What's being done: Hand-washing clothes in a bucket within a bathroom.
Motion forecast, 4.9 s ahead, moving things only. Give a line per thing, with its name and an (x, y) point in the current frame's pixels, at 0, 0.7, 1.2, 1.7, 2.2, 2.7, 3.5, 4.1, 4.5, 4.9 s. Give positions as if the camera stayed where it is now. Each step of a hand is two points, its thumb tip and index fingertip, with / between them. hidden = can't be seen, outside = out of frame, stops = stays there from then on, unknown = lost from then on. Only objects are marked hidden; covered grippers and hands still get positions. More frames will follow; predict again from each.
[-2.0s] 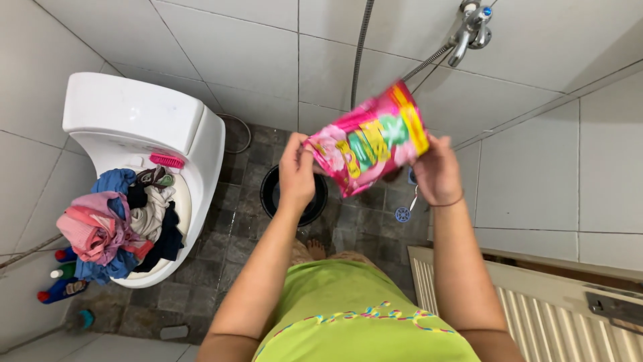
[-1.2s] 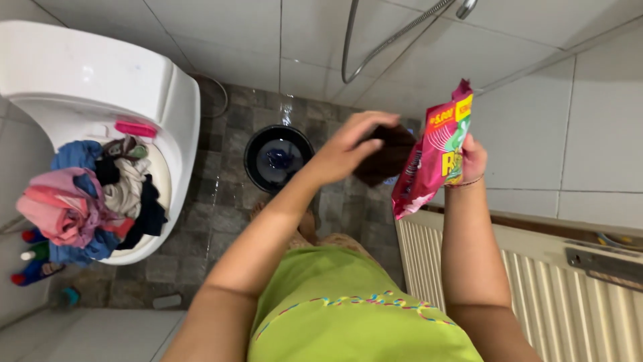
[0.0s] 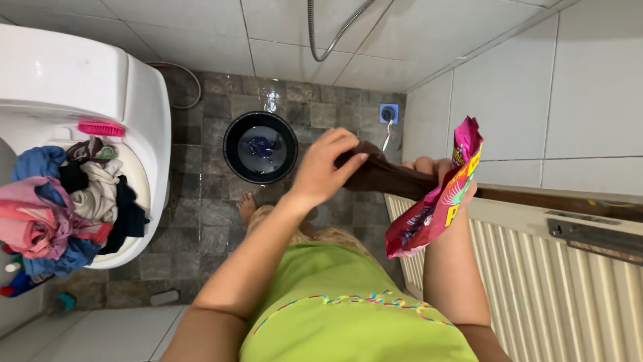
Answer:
pink Rinso detergent packet: (444, 193) (396, 169) (391, 197) (427, 156) (374, 125) (365, 127) (378, 133) (380, 147) (411, 128) (377, 141)
small dark brown garment: (384, 174) (345, 165) (338, 183) (350, 144) (331, 137) (334, 133) (329, 133) (319, 139) (333, 136) (340, 145)
left hand: (363, 158)/(356, 148) (329, 163)/(337, 150) (340, 173)/(352, 168) (341, 155)/(354, 125) (320, 139)/(335, 110) (320, 131)/(336, 107) (346, 139)/(340, 109) (364, 146)/(334, 119) (346, 144)/(338, 120) (344, 144)/(342, 117)
right hand: (472, 186)/(448, 195) (434, 165)/(412, 146) (429, 188)/(404, 173) (460, 169)/(449, 164) (396, 140)/(403, 133) (386, 135)/(391, 132) (397, 133)/(397, 121) (386, 156)/(387, 144) (411, 147)/(418, 145) (397, 152)/(393, 136)

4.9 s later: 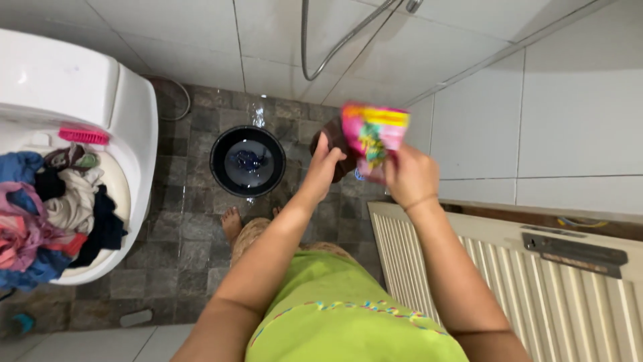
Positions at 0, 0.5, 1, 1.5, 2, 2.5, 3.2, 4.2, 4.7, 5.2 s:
pink Rinso detergent packet: (374, 141) (375, 152) (376, 159) (376, 139) (375, 154) (375, 141) (379, 146) (380, 156) (417, 129) (408, 137)
small dark brown garment: (337, 148) (333, 151) (330, 142) (338, 142) (332, 145) (338, 155) (338, 159) (333, 142) (343, 144) (331, 132)
left hand: (340, 147)/(338, 122) (350, 150)/(345, 127) (359, 149)/(344, 124) (358, 156)/(345, 126) (355, 153)/(341, 130) (341, 154)/(341, 134) (322, 137)/(344, 136) (365, 158)/(350, 127) (326, 117)/(352, 122) (279, 104)/(336, 101)
right hand: (392, 151)/(389, 136) (384, 154)/(389, 152) (384, 164)/(381, 156) (389, 155)/(393, 150) (386, 159)/(390, 152) (392, 158)/(396, 155) (387, 161)/(391, 151) (391, 161)/(396, 154) (429, 148)/(434, 146) (417, 150)/(424, 147)

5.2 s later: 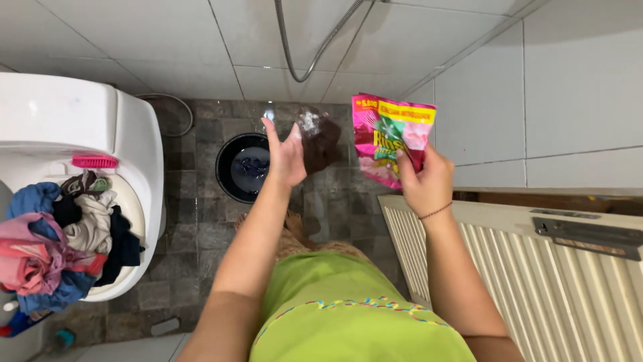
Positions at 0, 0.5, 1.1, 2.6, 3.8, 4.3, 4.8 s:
pink Rinso detergent packet: (393, 139) (369, 139) (362, 147) (387, 126) (397, 152) (404, 126) (398, 128)
small dark brown garment: (318, 140) (327, 137) (319, 134) (302, 139) (289, 125) (313, 121) (313, 117)
left hand: (261, 118)/(320, 109) (275, 114)/(330, 104) (278, 117)/(324, 107) (234, 82)/(289, 88) (207, 89)/(254, 78) (235, 77)/(275, 93) (235, 84)/(278, 105)
right hand: (402, 152)/(409, 147) (384, 160)/(385, 151) (379, 169)/(378, 158) (404, 148)/(410, 135) (402, 177)/(399, 171) (409, 153)/(408, 142) (409, 160)/(414, 154)

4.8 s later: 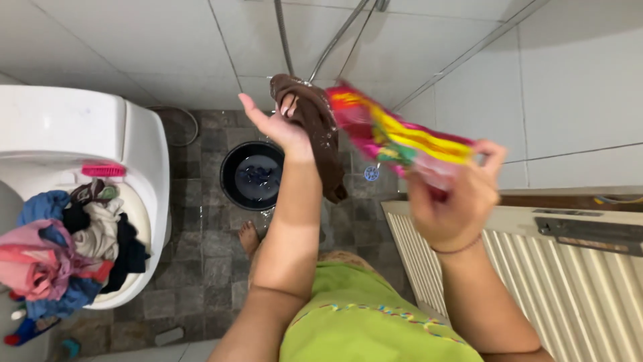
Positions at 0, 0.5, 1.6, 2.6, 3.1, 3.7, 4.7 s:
pink Rinso detergent packet: (397, 140) (402, 162) (370, 124) (284, 154) (180, 224) (65, 313) (65, 313)
small dark brown garment: (314, 128) (310, 126) (325, 133) (227, 201) (165, 307) outside (329, 122)
left hand: (238, 98)/(279, 117) (233, 93)/(274, 110) (278, 101)/(326, 94) (171, 200)/(218, 174) (116, 327)/(157, 293) outside (297, 92)/(323, 103)
right hand: (409, 170)/(414, 164) (402, 179)/(408, 179) (389, 145)/(388, 139) (282, 177)/(268, 169) (145, 246)/(140, 235) (60, 292)/(42, 278) outside

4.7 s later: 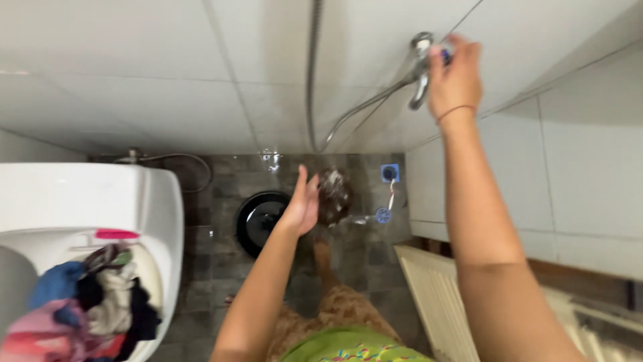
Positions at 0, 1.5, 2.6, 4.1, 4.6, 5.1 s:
small dark brown garment: (333, 196) (367, 178) (358, 203) (358, 186) hidden hidden
left hand: (301, 169)/(327, 172) (357, 167)/(358, 177) (358, 152)/(360, 162) (357, 161)/(363, 164) (353, 162)/(362, 162) (349, 157)/(354, 172)
right hand: (440, 52)/(450, 40) (400, 143)/(395, 152) (361, 146)/(362, 161) (361, 150)/(361, 162) (356, 152)/(359, 165) (351, 157)/(357, 171)

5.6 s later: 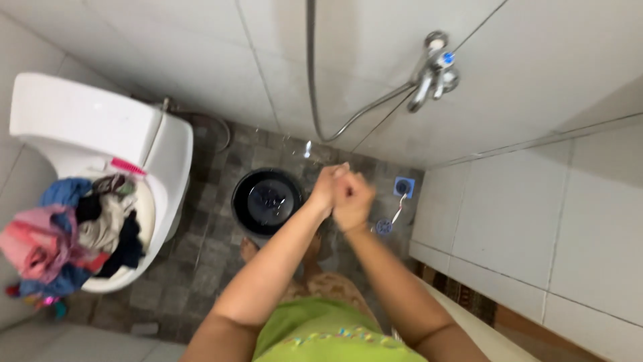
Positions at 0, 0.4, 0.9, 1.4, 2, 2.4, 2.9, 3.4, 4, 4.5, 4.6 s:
small dark brown garment: hidden hidden hidden hidden (329, 196) (326, 164) (303, 176) hidden hidden hidden (351, 183)
left hand: (346, 165)/(354, 175) (348, 168)/(352, 179) (340, 166)/(347, 177) (343, 168)/(347, 181) (327, 169)/(339, 168) (284, 133)/(338, 134) (301, 143)/(305, 155) (324, 152)/(330, 162) (350, 159)/(361, 162) (352, 157)/(359, 167) (360, 168)/(371, 174)
right hand: (345, 162)/(348, 178) (346, 161)/(346, 169) (341, 164)/(342, 179) (339, 168)/(339, 179) (388, 183)/(380, 192) (367, 176)/(357, 161) (331, 157)/(330, 171) (318, 155)/(317, 162) (359, 132)/(361, 147) (353, 160)/(357, 172) (370, 144)/(374, 166)

